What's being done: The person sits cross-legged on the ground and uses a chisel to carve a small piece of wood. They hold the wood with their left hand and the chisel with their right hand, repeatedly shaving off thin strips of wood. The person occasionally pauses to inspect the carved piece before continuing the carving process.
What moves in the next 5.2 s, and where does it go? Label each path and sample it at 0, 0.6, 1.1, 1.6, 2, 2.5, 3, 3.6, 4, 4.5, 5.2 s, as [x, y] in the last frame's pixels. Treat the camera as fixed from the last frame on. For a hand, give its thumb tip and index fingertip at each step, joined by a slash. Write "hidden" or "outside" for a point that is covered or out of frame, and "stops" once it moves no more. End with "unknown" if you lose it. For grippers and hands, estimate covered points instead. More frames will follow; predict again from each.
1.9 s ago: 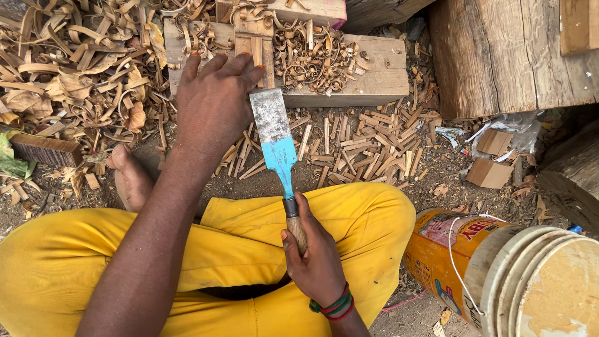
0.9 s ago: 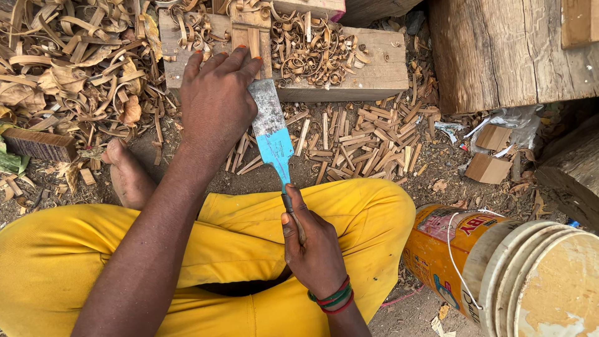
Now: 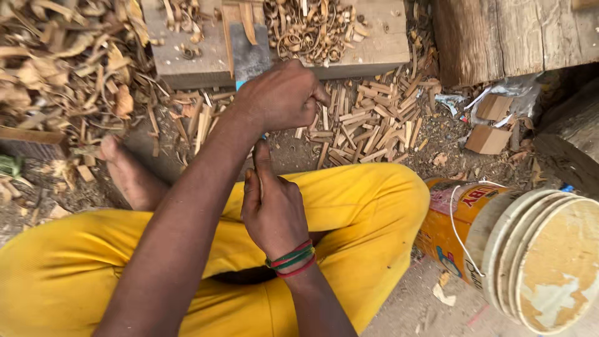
blue chisel with wooden handle: [251, 77] [252, 67] [269, 116] [306, 120] [296, 126] [296, 126] [294, 126] [286, 130] [277, 132] stops
small thin wood strip: [247, 21] [247, 21] [247, 21] [247, 21] [247, 8] [255, 12] [252, 12] [253, 11] [250, 11] stops
left hand: [298, 103]/[327, 101] [303, 84]/[331, 92] [305, 51]/[336, 49] [225, 32]/[239, 15] [249, 56]/[254, 31] [257, 57]/[260, 39] [249, 58]/[255, 41] [226, 54]/[255, 37] [222, 49]/[253, 37] stops
right hand: [254, 177]/[264, 137] [253, 164]/[261, 124] [262, 152]/[272, 111] [304, 190]/[316, 153] [295, 193]/[307, 158] [295, 197]/[308, 157] [295, 198]/[308, 157] [290, 203]/[299, 164] [283, 204]/[292, 166] stops

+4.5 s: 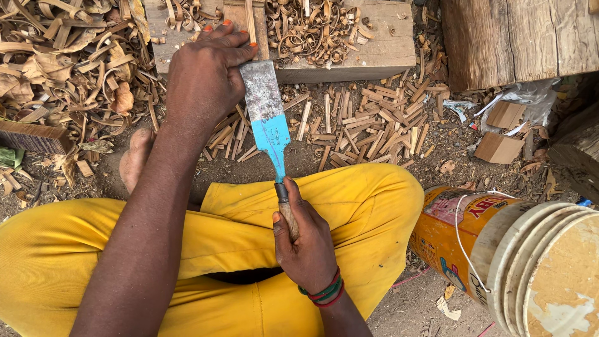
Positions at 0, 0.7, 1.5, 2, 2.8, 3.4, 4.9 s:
blue chisel with wooden handle: [273, 143] [272, 143] [276, 133] [263, 91] [295, 140] stops
left hand: [224, 61]/[252, 50] [223, 64]/[251, 48] [259, 133]/[259, 106] [248, 100]/[258, 74] [243, 72]/[254, 53] [241, 68]/[251, 50] [250, 68]/[251, 64]
right hand: [277, 215]/[287, 179] [277, 217]/[287, 179] [265, 210]/[278, 173] [254, 161]/[267, 120] [293, 205]/[303, 174] [292, 204]/[302, 172] [289, 209]/[301, 171]

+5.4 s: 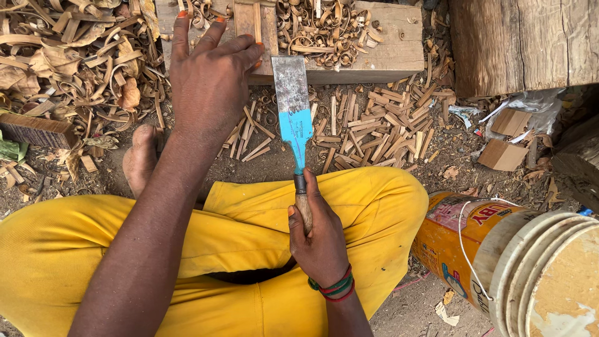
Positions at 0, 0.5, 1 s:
blue chisel with wooden handle: [298, 137] [279, 144] [277, 142]
right hand: [293, 210]/[307, 171] [281, 220]/[293, 181] [279, 217]/[290, 178]

